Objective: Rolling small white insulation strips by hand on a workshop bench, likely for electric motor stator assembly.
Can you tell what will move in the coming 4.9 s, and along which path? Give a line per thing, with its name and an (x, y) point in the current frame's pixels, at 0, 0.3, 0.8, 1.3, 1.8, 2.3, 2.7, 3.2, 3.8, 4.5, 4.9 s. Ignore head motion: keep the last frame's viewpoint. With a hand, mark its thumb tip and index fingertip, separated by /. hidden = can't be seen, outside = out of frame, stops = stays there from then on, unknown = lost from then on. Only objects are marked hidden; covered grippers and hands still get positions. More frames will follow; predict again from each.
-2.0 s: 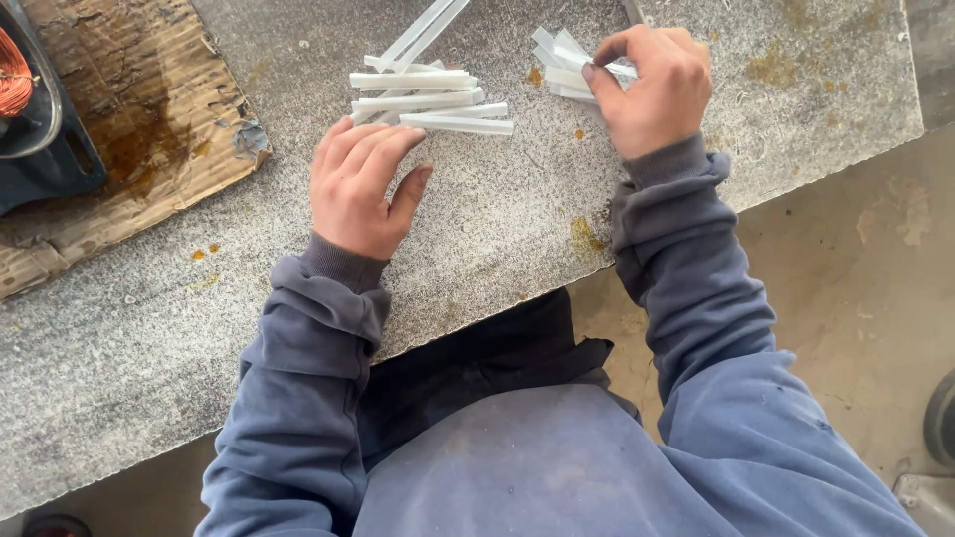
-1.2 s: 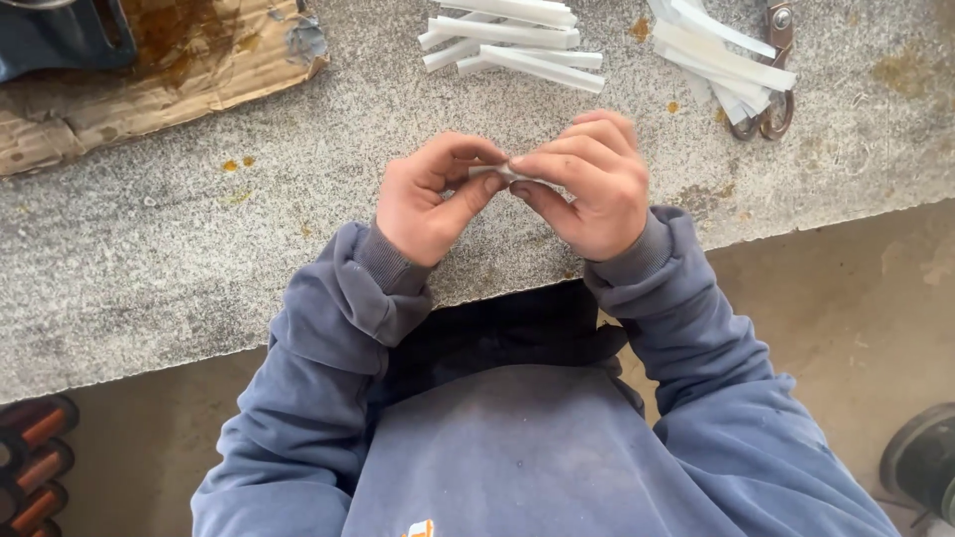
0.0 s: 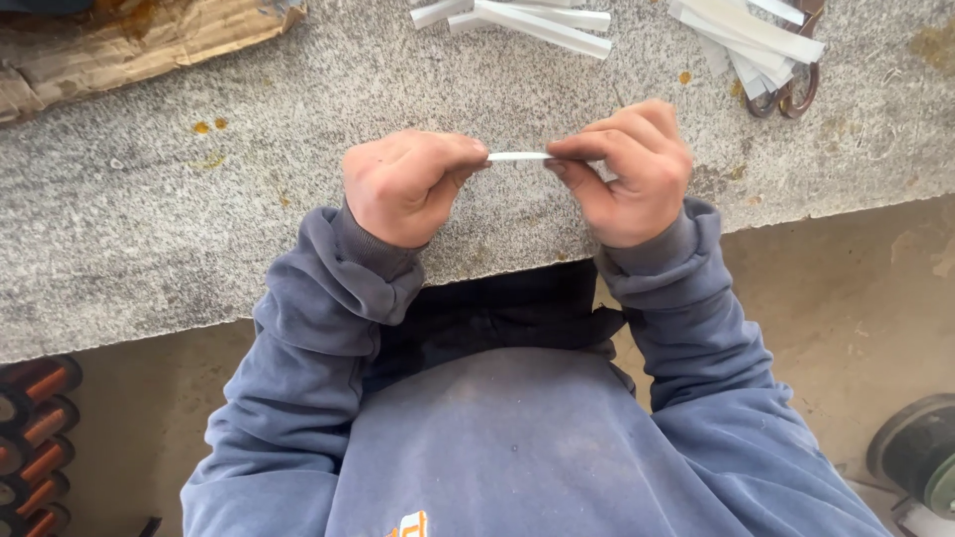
white insulation strip: (516, 155) (530, 158) (526, 127) (509, 146) (472, 166) (473, 167) (473, 164) (475, 168) (451, 207) (427, 247) (477, 269)
left hand: (480, 162)/(477, 152) (478, 164)/(480, 156) (485, 161)/(455, 162) (490, 175)/(482, 166) (467, 169)/(466, 139) (478, 163)/(469, 148) (471, 160)/(464, 155) (448, 168)/(446, 168) (492, 291)/(455, 290) (403, 296)/(399, 280) (470, 292)/(447, 281)
right hand: (550, 160)/(559, 147) (570, 162)/(586, 148) (541, 141)/(568, 107) (555, 141)/(533, 120) (492, 168)/(494, 154) (501, 166)/(494, 154) (498, 168)/(499, 156) (523, 167)/(522, 156) (507, 275)/(501, 261) (656, 250)/(648, 250) (489, 280)/(486, 250)

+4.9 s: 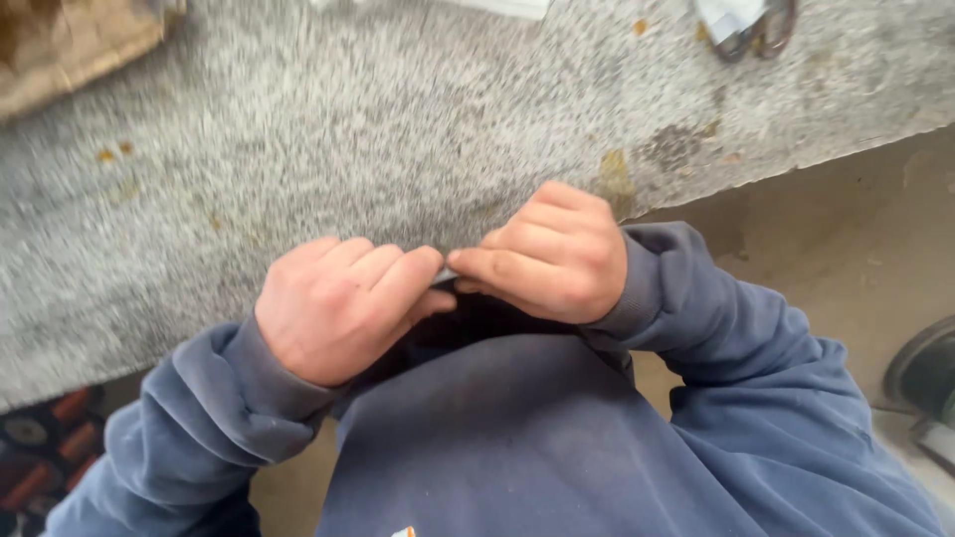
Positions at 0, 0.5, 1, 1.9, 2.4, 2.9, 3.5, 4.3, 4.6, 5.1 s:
white insulation strip: (445, 276) (451, 266) (466, 251) (474, 106) stops
white insulation strip: hidden hidden hidden (524, 28) (397, 160) (404, 177) (396, 175) (387, 161) (400, 162) (394, 188)
left hand: (446, 294)/(416, 284) (413, 270)/(434, 239) (402, 232)/(434, 213) (378, 121)/outside (367, 163)/(376, 134) (388, 191)/(372, 141) (402, 193)/(384, 164) (382, 182)/(360, 154) (391, 179)/(373, 160) (344, 220)/(310, 221)
right hand: (466, 278)/(457, 246) (462, 273)/(465, 247) (528, 251)/(485, 211) (557, 29)/outside (410, 161)/(394, 160) (428, 193)/(411, 156) (422, 172)/(405, 144) (419, 142)/(400, 144) (422, 138)/(414, 137) (464, 143)/(456, 146)

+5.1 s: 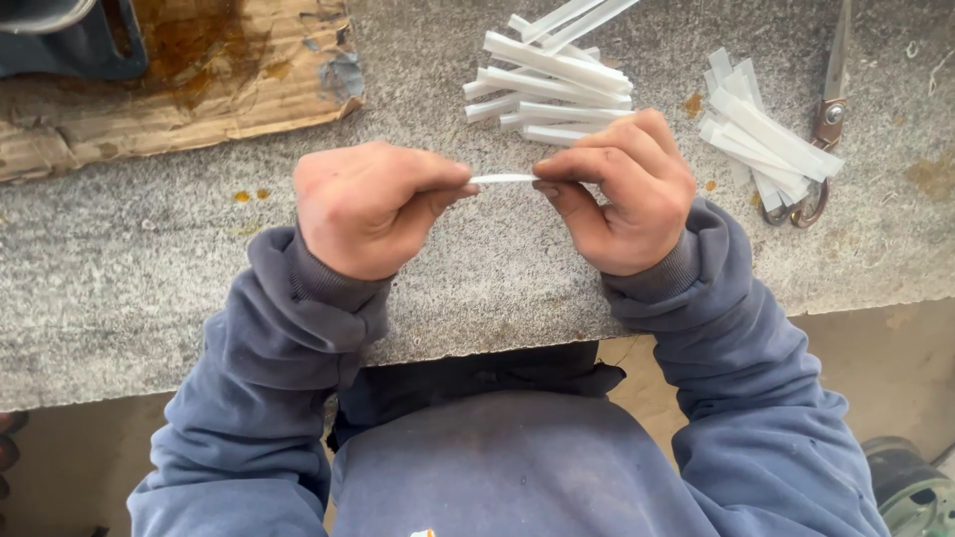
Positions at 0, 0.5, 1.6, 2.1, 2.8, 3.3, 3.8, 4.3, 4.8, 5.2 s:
white insulation strip: (504, 179) (506, 171) (533, 203) (565, 144) (507, 179) (504, 187) (474, 199) (486, 188) (475, 187) (496, 187)
left hand: (469, 187)/(458, 173) (447, 188)/(428, 172) (463, 223)/(446, 219) (536, 222)/(512, 185) (507, 190)/(500, 162) (504, 195)/(496, 181) (445, 211)/(433, 203) (444, 211)/(410, 199) (459, 197)/(437, 176) (470, 189)/(475, 169)
right hand: (548, 174)/(549, 165) (552, 177)/(590, 164) (554, 209)/(615, 177) (559, 166)/(544, 153) (514, 186)/(520, 160) (512, 183)/(518, 171) (513, 197)/(520, 179) (525, 204)/(575, 177) (494, 205)/(503, 172) (505, 197)/(508, 173)

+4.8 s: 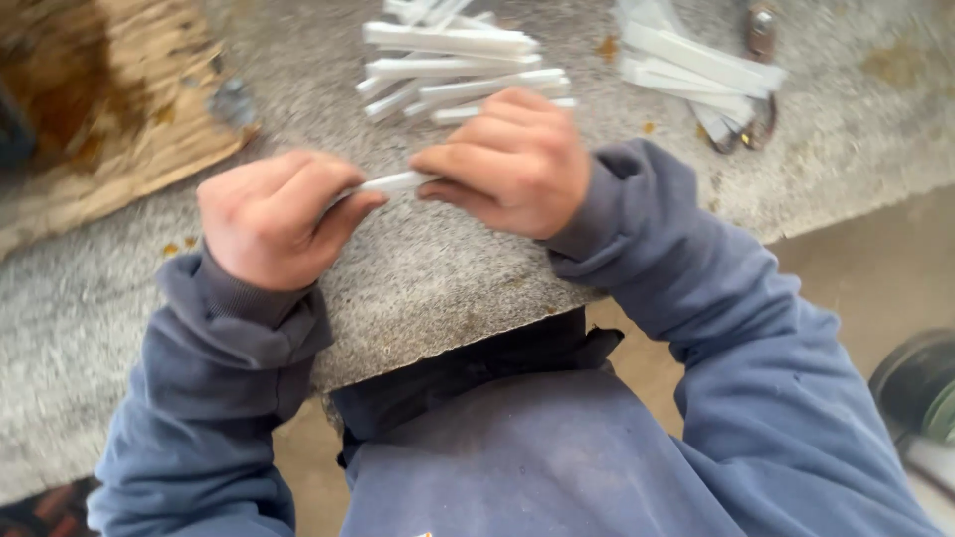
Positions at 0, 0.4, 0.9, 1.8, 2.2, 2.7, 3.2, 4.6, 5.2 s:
white insulation strip: (394, 182) (417, 175) (474, 46) (465, 20) stops
white insulation strip: hidden hidden hidden hidden hidden (422, 166) (427, 176) (414, 173) (465, 115)
left hand: (391, 194)/(361, 180) (403, 183)/(398, 162) (432, 86)/(411, 33) (413, 110)/(407, 76) (420, 154)/(420, 121) (422, 182)/(409, 154) (426, 189)/(413, 163) (361, 179)/(331, 180) (463, 224)/(407, 196)
right hand: (428, 193)/(425, 157) (438, 181)/(432, 156) (641, 83)/(667, 42) unknown

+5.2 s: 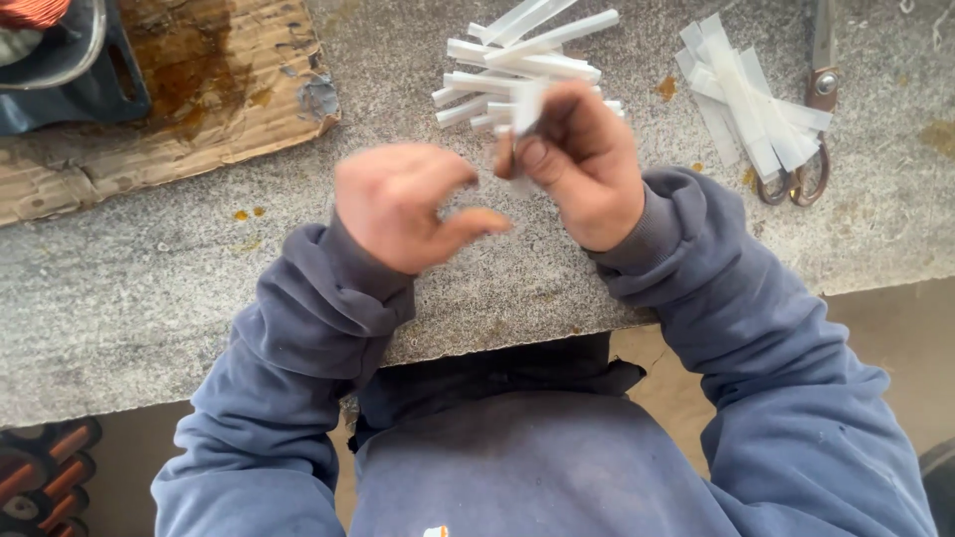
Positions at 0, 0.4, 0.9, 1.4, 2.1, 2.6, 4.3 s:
white insulation strip: (527, 119) (507, 159) (494, 160) (491, 156) (480, 172) (492, 174) (519, 67)
left hand: (506, 221)/(460, 187) (481, 180)/(482, 150) (484, 183)/(473, 152) (479, 168)/(462, 152) (446, 187)/(432, 177) (431, 184)/(411, 179) (487, 127)/(463, 114)
right hand: (522, 155)/(519, 127) (500, 175)/(506, 133) (500, 176)/(497, 147) (492, 160)/(496, 146) (504, 168)/(504, 148) (527, 174)/(563, 155) (766, 96)/(761, 97)

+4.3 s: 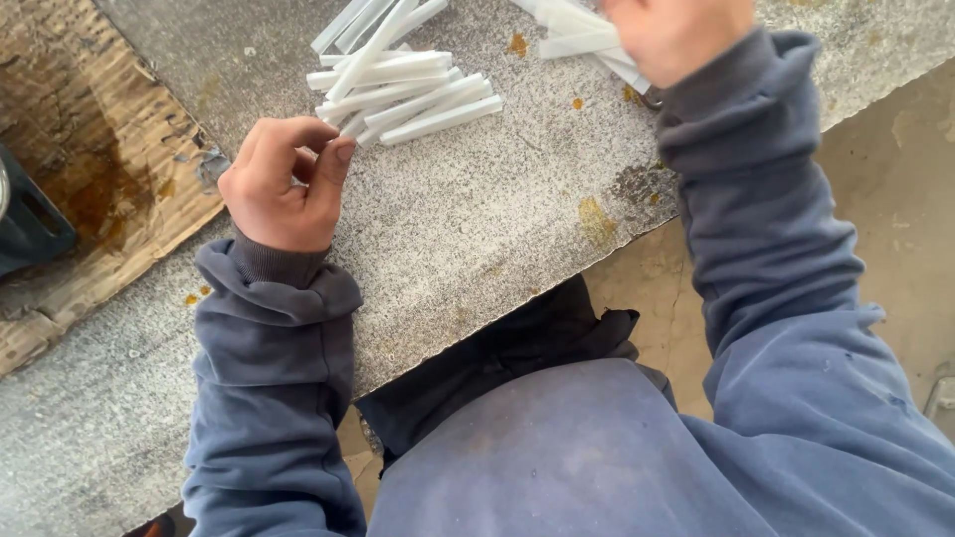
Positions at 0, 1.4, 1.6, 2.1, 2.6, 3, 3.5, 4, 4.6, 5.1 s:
white insulation strip: hidden (374, 181) (372, 173) (365, 224) (384, 246) (404, 266) (418, 225) (409, 279) (404, 285) (419, 289)
left hand: (350, 135)/(324, 132) (372, 194)/(352, 176) (375, 186)/(355, 168) (329, 232)/(328, 224) (335, 268)/(331, 260) (342, 306)/(332, 311) (446, 305)/(402, 321) (396, 292)/(382, 276) (401, 289)/(388, 282) (392, 308)/(387, 298)
right hand: outside/(599, 1) (393, 175)/(383, 165) (392, 166)/(388, 161) (389, 215)/(386, 198) (423, 230)/(421, 209) (439, 251)/(454, 217) (427, 239)/(414, 244) (417, 289)/(407, 270) (414, 279)/(408, 274) (440, 282)/(435, 272)

